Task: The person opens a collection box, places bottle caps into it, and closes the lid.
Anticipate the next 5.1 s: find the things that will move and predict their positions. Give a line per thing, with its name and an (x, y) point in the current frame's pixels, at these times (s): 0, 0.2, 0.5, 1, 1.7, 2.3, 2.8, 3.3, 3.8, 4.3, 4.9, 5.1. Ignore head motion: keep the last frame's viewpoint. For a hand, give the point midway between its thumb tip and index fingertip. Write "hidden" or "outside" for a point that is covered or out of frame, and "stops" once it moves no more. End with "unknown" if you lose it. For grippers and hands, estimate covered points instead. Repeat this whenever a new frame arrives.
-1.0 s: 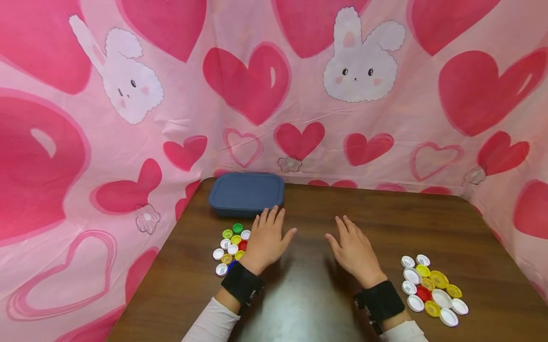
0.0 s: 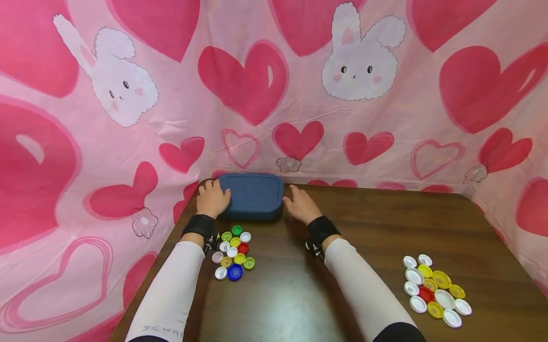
dark blue plastic box: (247, 207) (247, 207) (249, 206) (266, 210) (301, 223) (319, 248) (325, 264) (326, 270) stops
dark blue box lid: (247, 193) (247, 193) (249, 193) (266, 196) (301, 211) (320, 238) (326, 257) (326, 264) stops
left hand: (218, 186) (215, 189) (219, 192) (237, 195) (271, 212) (285, 238) (289, 257) (287, 263) (280, 246) (279, 246) (279, 237) (280, 233)
right hand: (284, 192) (278, 193) (273, 195) (291, 198) (335, 209) (357, 238) (366, 259) (368, 267) (370, 269) (371, 269) (348, 272) (321, 295)

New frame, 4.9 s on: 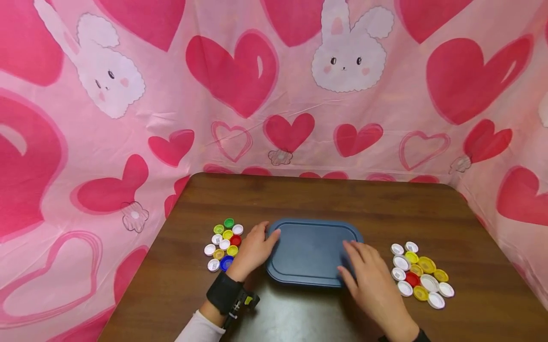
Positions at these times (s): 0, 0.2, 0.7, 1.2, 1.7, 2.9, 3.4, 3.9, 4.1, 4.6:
dark blue box lid: (315, 252) (317, 252) (316, 251) (305, 248) (356, 203) (429, 202) (422, 200) (416, 200) stops
right hand: (337, 261) (311, 284) (307, 283) (320, 259) (380, 207) (450, 202) (444, 208) (440, 211) (437, 211) unknown

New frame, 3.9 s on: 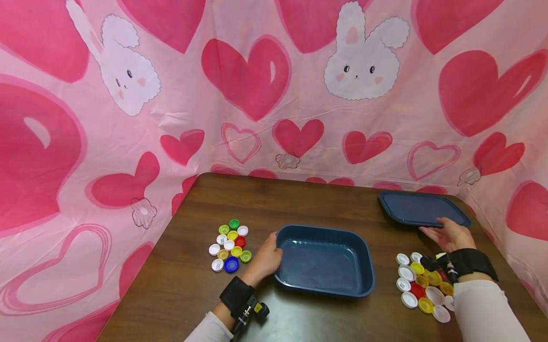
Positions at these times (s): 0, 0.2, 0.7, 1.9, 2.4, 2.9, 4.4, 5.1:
small white bottle cap: (402, 259) (402, 259) (402, 259) (402, 259) (401, 258) (400, 258) (349, 275) (350, 280)

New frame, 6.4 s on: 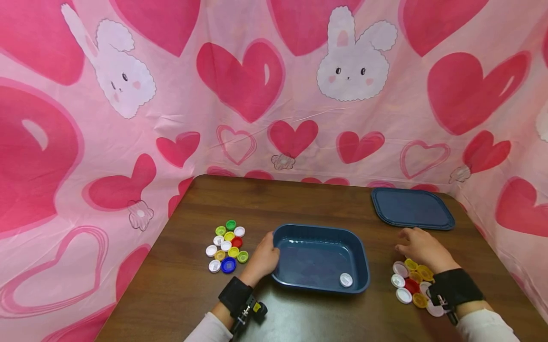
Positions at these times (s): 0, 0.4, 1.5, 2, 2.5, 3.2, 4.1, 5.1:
small white bottle cap: hidden hidden (376, 240) (343, 257) (344, 262) (346, 269) stops
right hand: (398, 246) (402, 252) (370, 243) (337, 264) (336, 271) (336, 259) (389, 255) (392, 270)

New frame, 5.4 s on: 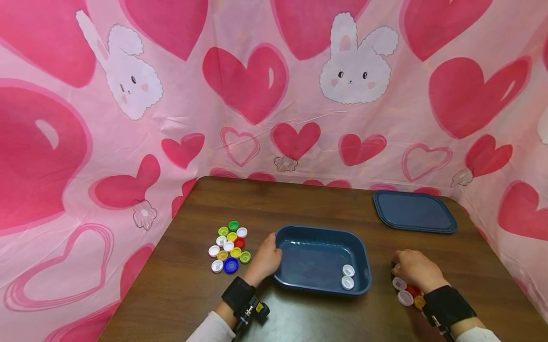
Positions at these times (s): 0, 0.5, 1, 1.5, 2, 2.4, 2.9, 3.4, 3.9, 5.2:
larger white bottle cap: (396, 269) (393, 257) (378, 247) (354, 245) (343, 250) (343, 253) stops
yellow bottle cap: (414, 268) (414, 268) (414, 268) (414, 268) (414, 268) (414, 268) (414, 268) (414, 268) hidden (379, 241)
right hand: (394, 271) (390, 262) (372, 252) (348, 251) (337, 256) (337, 258) (341, 248) (392, 248) (401, 266) (374, 246)

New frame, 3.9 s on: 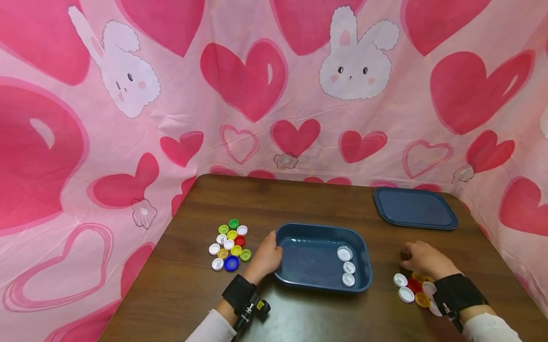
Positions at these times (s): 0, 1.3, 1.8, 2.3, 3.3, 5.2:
yellow bottle cap: hidden (380, 239) (346, 236) (341, 241) (331, 249) (331, 249)
right hand: (402, 263) (375, 244) (340, 243) (325, 248) (331, 242) (421, 271)

